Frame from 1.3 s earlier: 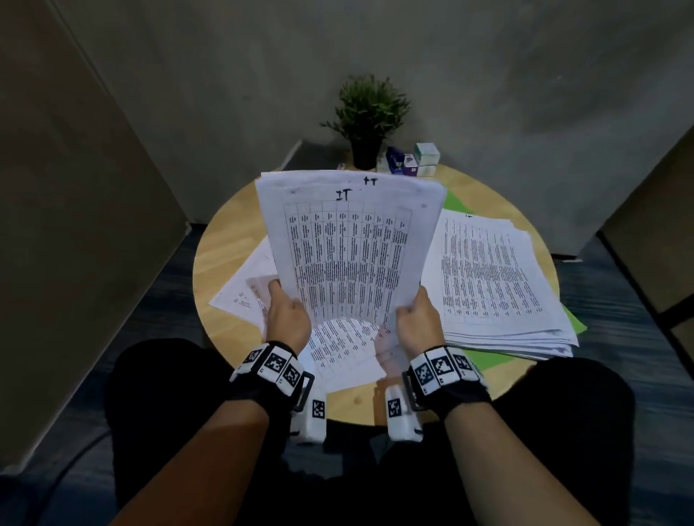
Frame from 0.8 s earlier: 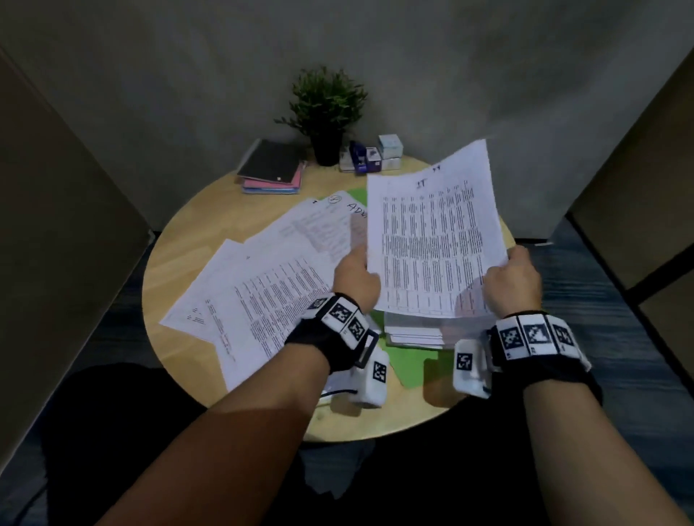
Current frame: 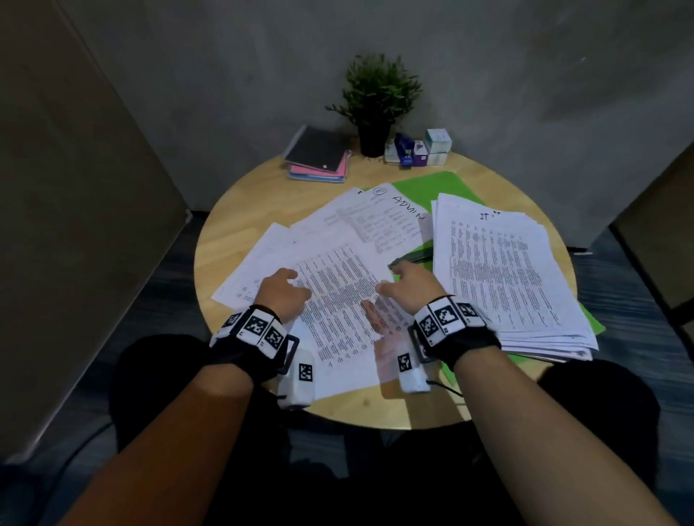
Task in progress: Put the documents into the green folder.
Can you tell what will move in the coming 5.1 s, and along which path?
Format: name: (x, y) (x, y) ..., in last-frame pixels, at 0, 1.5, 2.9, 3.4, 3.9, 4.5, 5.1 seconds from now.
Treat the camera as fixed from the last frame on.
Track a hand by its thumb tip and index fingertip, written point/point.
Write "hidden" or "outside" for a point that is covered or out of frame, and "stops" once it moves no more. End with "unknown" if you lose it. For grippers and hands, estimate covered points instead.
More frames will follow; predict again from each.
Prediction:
bunch of printed table sheets: (336, 304) (259, 219) (319, 205) (246, 185) (233, 172) stops
sheets marked ADMIN: (385, 222) (385, 222) (385, 222) (385, 222) (372, 221) (369, 228) (366, 223)
left hand: (307, 287)/(296, 273) (208, 261)/(204, 243) (259, 255)/(264, 236) (196, 226)/(192, 207) (193, 211)/(184, 190) (198, 209)/(191, 188) (199, 209)/(193, 188)
right hand: (377, 284)/(394, 269) (359, 322)/(388, 297) (404, 200)/(387, 187) (353, 211)/(352, 211) (349, 258)/(385, 248) (357, 254)/(389, 242) (366, 233)/(393, 221)

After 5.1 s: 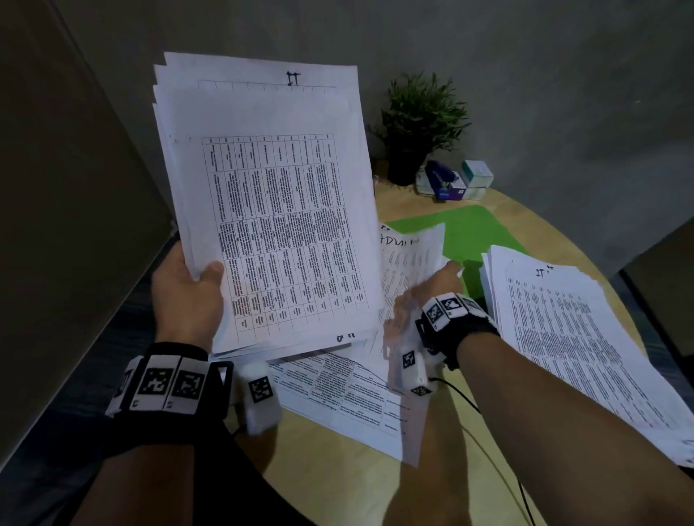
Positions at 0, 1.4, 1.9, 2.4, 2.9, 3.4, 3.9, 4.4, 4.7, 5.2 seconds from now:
bunch of printed table sheets: (271, 212) (521, 382) (493, 367) (630, 340) (637, 381) (566, 372) stops
thin bunch of printed sheets: hidden hidden hidden (446, 318) (446, 318) (424, 314) (379, 294) (354, 277) (349, 268) (317, 286)
left hand: (219, 259)/(211, 230) (374, 341)/(364, 312) (361, 367)/(356, 343) (475, 323)/(476, 293) (520, 359)/(503, 323) (341, 309)/(330, 286) (322, 314)/(313, 292) (293, 263)/(308, 223) (295, 248)/(311, 211) (272, 253)/(276, 197)
right hand: (412, 284)/(442, 271) (514, 340)/(520, 312) (506, 377)/(502, 352) (659, 340)/(645, 321) (626, 347)/(652, 342) (436, 322)/(450, 344) (392, 313)/(423, 322) (420, 291)/(440, 275) (386, 233)/(384, 154) (353, 248)/(338, 199)

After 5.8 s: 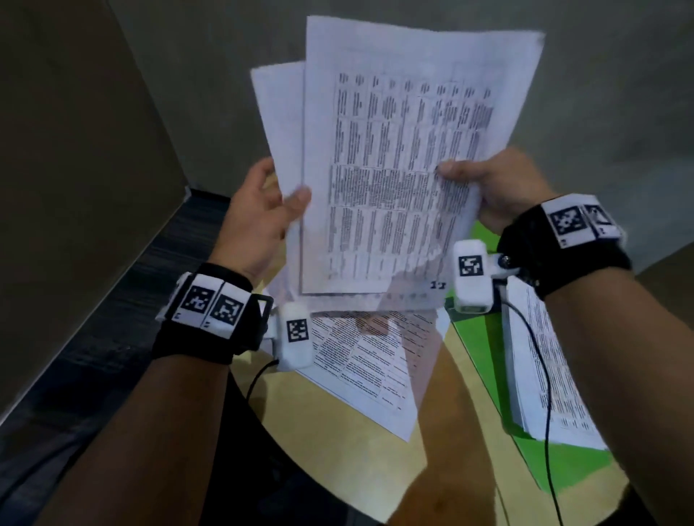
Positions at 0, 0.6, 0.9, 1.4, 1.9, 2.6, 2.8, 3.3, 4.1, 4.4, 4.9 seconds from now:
thick stack of printed documents: (548, 374) (548, 374) (548, 374) (548, 374) (548, 374) (548, 374) (548, 374) (633, 364) (629, 364) (631, 364) (667, 349)
thin bunch of printed sheets: (390, 174) (296, 163) (305, 168) (356, 179) (477, 232) (629, 340) (623, 352) hidden hidden hidden hidden
printed text sheet: (374, 363) (352, 351) (346, 353) (485, 194) hidden hidden hidden hidden hidden hidden hidden
left hand: (301, 191)/(294, 168) (240, 184)/(224, 156) (247, 185)/(232, 159) (278, 195)/(270, 166) (357, 237)/(358, 209) (530, 305)/(508, 289) (528, 326)/(505, 303) (538, 330)/(492, 292) (525, 336)/(488, 292) (525, 336)/(488, 291) (518, 321)/(486, 292)
right hand: (430, 171)/(437, 168) (376, 312)/(387, 279) (380, 305)/(392, 289) (480, 223)/(477, 221) (562, 224)/(537, 221) (660, 332)/(656, 332) (638, 342)/(650, 348) (610, 347)/(642, 367) (615, 354)/(629, 368) (621, 353)/(630, 365) (651, 338)/(661, 322)

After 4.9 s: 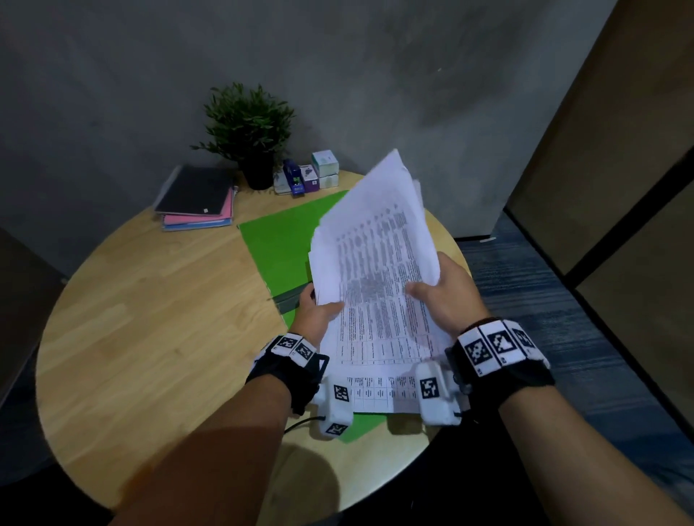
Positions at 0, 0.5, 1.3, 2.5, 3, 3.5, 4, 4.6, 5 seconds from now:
thick stack of printed documents: (377, 293) (268, 262) (194, 350) (180, 339) (159, 369) (214, 341) (204, 345) (202, 347) (209, 339)
single printed table sheet: hidden hidden hidden hidden (193, 266) (242, 221) (426, 194) (386, 260) (327, 195)
left hand: (339, 301)/(317, 285) (213, 301)/(196, 265) (117, 326)/(80, 298) (113, 340)/(93, 302) (135, 329)/(118, 305) (143, 322)/(139, 306) (138, 331)/(125, 317) (123, 340)/(122, 315) (139, 328)/(128, 304)
right hand: (405, 281)/(415, 264) (337, 289)/(341, 241) (269, 308)/(282, 264) (254, 309)/(280, 260) (244, 244)/(228, 220) (290, 169)/(283, 142) (511, 142)/(521, 122) (430, 223)/(432, 217) (358, 194)/(350, 182)

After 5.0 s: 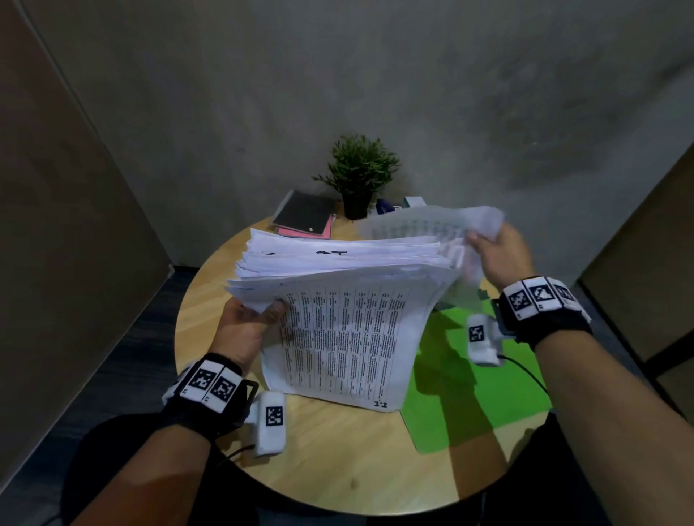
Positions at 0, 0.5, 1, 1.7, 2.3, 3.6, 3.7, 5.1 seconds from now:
thick stack of printed documents: (342, 325) (340, 318) (333, 300) (343, 311) (332, 304) (335, 291) (342, 300) (349, 328)
single printed table sheet: (439, 233) (351, 221) hidden hidden hidden hidden hidden hidden
left hand: (292, 306)/(280, 288) (284, 301)/(280, 287) (277, 283)/(256, 253) (298, 302)/(285, 275) (285, 288)/(260, 264) (286, 299)/(217, 212) (302, 313)/(284, 237) (266, 309)/(257, 290)
right hand: (468, 237)/(461, 226) (452, 228)/(395, 243) (377, 296)/(393, 281) (385, 297)/(395, 280) (376, 304)/(387, 279) (389, 301)/(396, 283) (392, 304)/(401, 287) (419, 318)/(423, 296)

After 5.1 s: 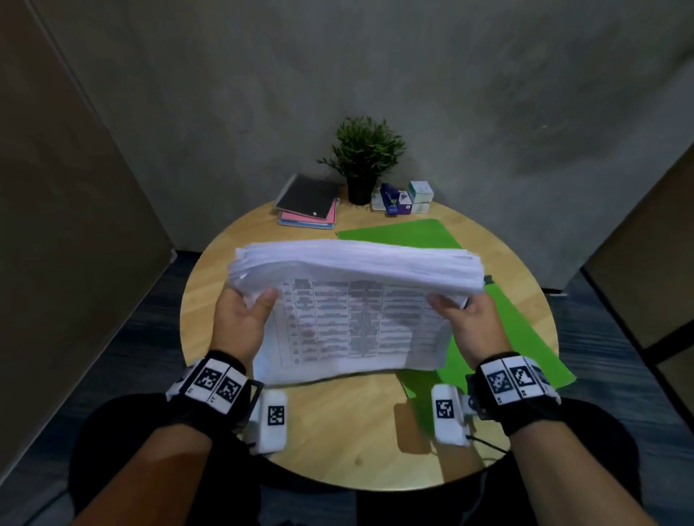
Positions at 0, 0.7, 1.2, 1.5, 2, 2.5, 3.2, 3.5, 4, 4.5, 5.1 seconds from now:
green folder: (455, 314) (455, 314) (455, 314) (455, 314) (455, 314) (455, 314) (455, 314) (449, 285) (369, 317) (338, 335) (328, 326)
thick stack of printed documents: (356, 309) (371, 283) (390, 293) (382, 293) (354, 267) (339, 294) (469, 221) (508, 208) (458, 233) (446, 247) (437, 256)
left hand: (272, 289)/(263, 271) (318, 235)/(321, 210) (330, 220)/(273, 139) (314, 264)/(287, 229) (287, 253)/(274, 230) (277, 302)/(267, 276) (400, 267)/(393, 255) (398, 307)/(406, 293) (335, 339)/(339, 328) (332, 357)/(327, 340) (382, 254)/(361, 226)
right hand: (426, 300)/(430, 278) (446, 312)/(490, 245) (431, 289)/(439, 257) (437, 286)/(440, 249) (402, 268)/(408, 247) (373, 322)/(378, 300) (508, 252)/(514, 238) (537, 240)/(553, 221) (489, 270)/(503, 245) (482, 280)/(496, 252) (474, 284)/(479, 253)

